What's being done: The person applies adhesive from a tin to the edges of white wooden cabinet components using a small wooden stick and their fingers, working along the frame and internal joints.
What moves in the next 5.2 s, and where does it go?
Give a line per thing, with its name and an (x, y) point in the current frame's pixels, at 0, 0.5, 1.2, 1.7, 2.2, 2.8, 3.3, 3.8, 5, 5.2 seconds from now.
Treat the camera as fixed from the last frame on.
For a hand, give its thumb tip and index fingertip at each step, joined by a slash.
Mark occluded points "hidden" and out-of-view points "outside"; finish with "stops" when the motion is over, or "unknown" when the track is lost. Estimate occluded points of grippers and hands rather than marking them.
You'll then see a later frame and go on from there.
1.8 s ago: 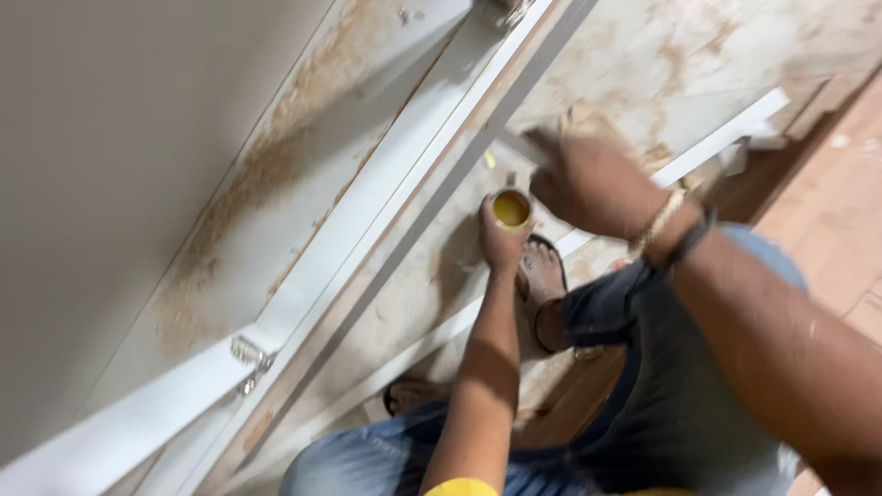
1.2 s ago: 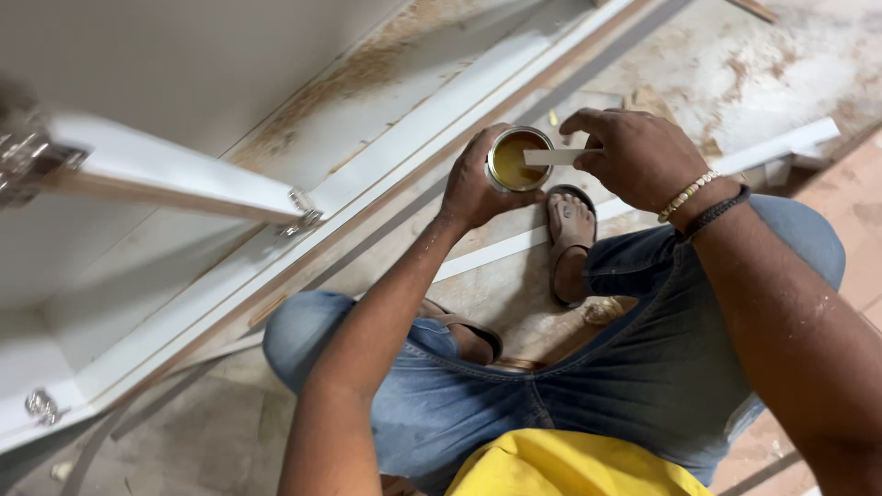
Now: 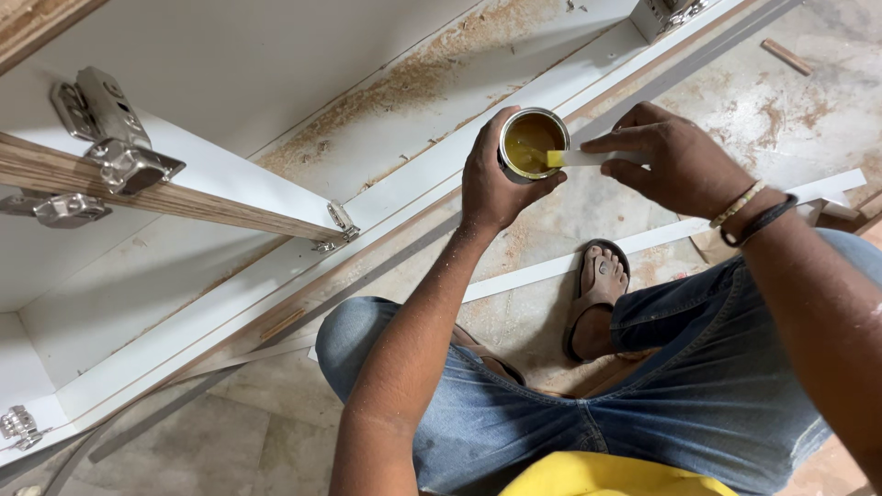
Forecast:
small open tin of yellow adhesive: (533, 145) (525, 151) (497, 139) (492, 140) (482, 151) (476, 156) (486, 156) (486, 155) (479, 150) (479, 148)
small flat applicator stick: (590, 158) (587, 140) (551, 159) (518, 179) (494, 171) (481, 163) (502, 157) (517, 152) (507, 170) (505, 159)
left hand: (566, 177)/(514, 109) (557, 187)/(507, 117) (531, 162)/(480, 111) (526, 161)/(470, 114) (515, 174)/(461, 125) (509, 180)/(454, 130) (518, 179)/(467, 128) (518, 177)/(464, 129) (510, 171)/(456, 125) (512, 169)/(458, 124)
right hand: (601, 172)/(584, 148) (605, 149)/(589, 135) (560, 141)/(541, 145) (524, 162)/(511, 161) (497, 165)/(503, 159) (473, 171)/(481, 170) (498, 167)/(502, 163) (514, 159)/(521, 147) (498, 179)/(505, 167) (500, 168)/(509, 153)

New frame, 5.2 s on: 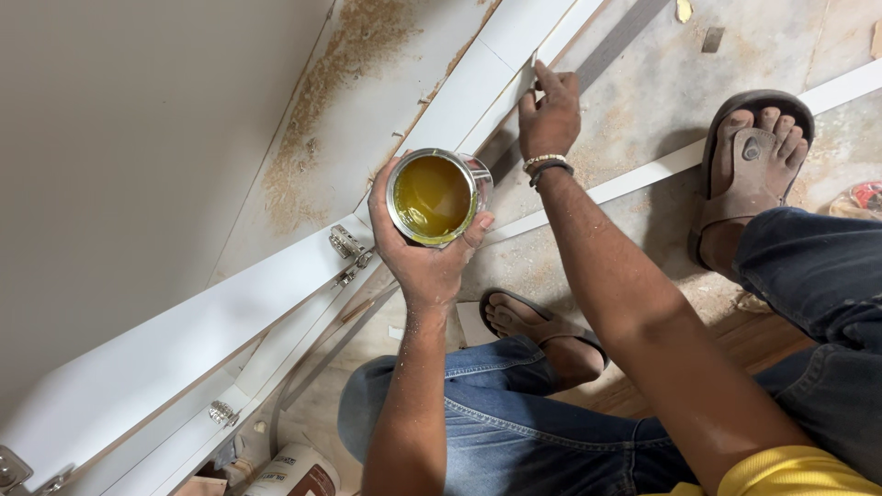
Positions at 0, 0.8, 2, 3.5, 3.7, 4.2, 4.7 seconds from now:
small open tin of yellow adhesive: (436, 197) (407, 206) (405, 209) (374, 227) (369, 230) (364, 229) (347, 235)
small flat applicator stick: (533, 81) (457, 158) (489, 132) (499, 125) (472, 151) (463, 158) (474, 237)
left hand: (491, 216)/(398, 165) (459, 225)/(366, 181) (458, 226)/(364, 181) (427, 242)/(332, 199) (423, 250)/(324, 206) (420, 249)/(323, 210) (403, 247)/(304, 213)
right hand: (529, 97)/(537, 69) (459, 178)/(462, 160) (486, 145)/(492, 120) (495, 135)/(499, 114) (476, 163)/(476, 144) (454, 169)/(462, 155) (456, 209)/(461, 199)

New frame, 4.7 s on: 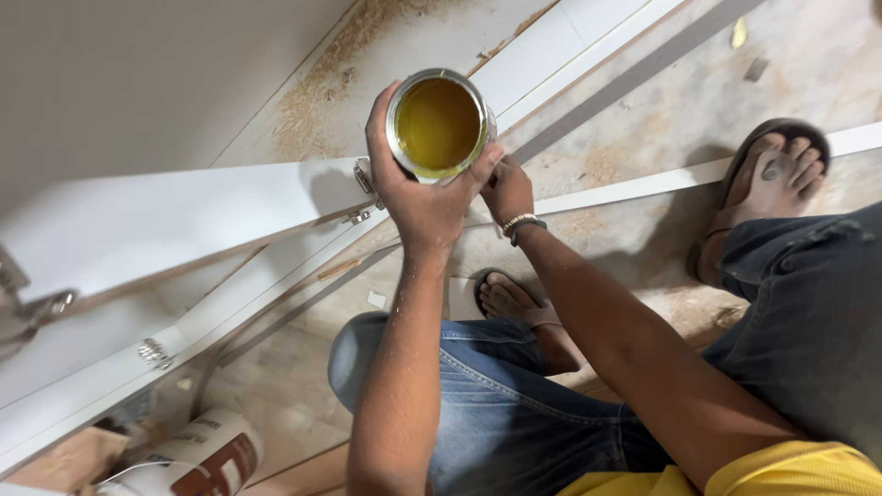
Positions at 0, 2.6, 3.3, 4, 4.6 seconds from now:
small open tin of yellow adhesive: (440, 125) (398, 239) (450, 255) (471, 347) (442, 298)
small flat applicator stick: (493, 207) hidden (466, 261) (498, 349) (487, 292)
left hand: (498, 150)/(397, 92) (458, 250)/(360, 215) (493, 279)/(412, 224) (508, 372)/(446, 316) (484, 328)/(412, 267)

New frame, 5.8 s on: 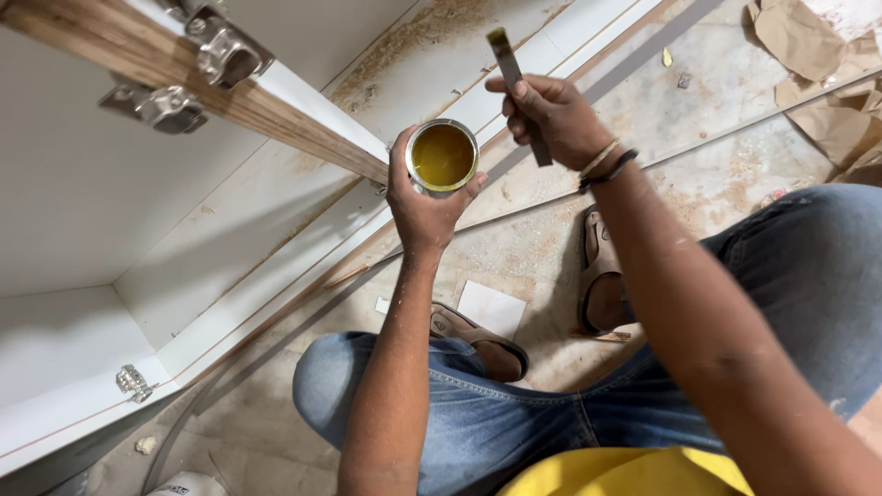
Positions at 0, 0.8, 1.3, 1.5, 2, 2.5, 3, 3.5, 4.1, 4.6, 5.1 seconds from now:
small open tin of yellow adhesive: (442, 157) (462, 165) (462, 171) (465, 171) (462, 171) (458, 174) (456, 149) (478, 151) (478, 156) (487, 149) (491, 150)
small flat applicator stick: (520, 96) (523, 128) (508, 148) (530, 124) (512, 127) (492, 135) (491, 148) (598, 40) (597, 53) (617, 34) (608, 31)
left hand: (488, 177)/(415, 128) (500, 185)/(440, 135) (499, 191)/(441, 140) (502, 191)/(445, 140) (502, 193)/(443, 142) (496, 196)/(439, 144) (497, 170)/(436, 117) (511, 175)/(462, 123) (509, 173)/(487, 131) (518, 167)/(475, 118) (522, 168)/(480, 117)
right hand: (518, 91)/(495, 87) (522, 123)/(527, 118) (509, 141)/(511, 135) (531, 124)/(534, 118) (510, 134)/(512, 127) (483, 140)/(491, 139) (495, 156)/(495, 154) (617, 46)/(607, 41) (619, 66)/(606, 58) (619, 68)/(622, 27) (623, 49)/(613, 30)

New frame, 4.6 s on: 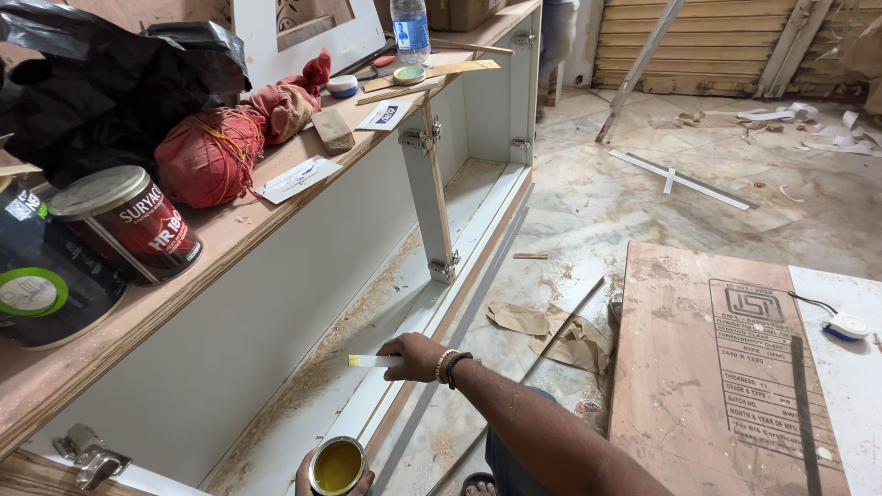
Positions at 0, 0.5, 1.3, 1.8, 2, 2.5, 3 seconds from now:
small open tin of yellow adhesive: (336, 466) (340, 465) (291, 454) (285, 463) (289, 465) (302, 443) (303, 470)
small flat applicator stick: (378, 361) (374, 361) (411, 409) (391, 438) (375, 453) (381, 423) (385, 361)
left hand: (366, 470)/(321, 446) (369, 469)/(324, 443) (331, 452)/(267, 442) (321, 459)/(260, 450) (325, 462)/(265, 453) (337, 444)/(276, 431) (343, 468)/(279, 455)
right hand: (386, 376)/(381, 356) (384, 367)/(379, 359) (400, 404)/(399, 406) (386, 443)/(392, 436) (371, 456)/(376, 448) (373, 423)/(375, 415) (387, 368)/(389, 363)

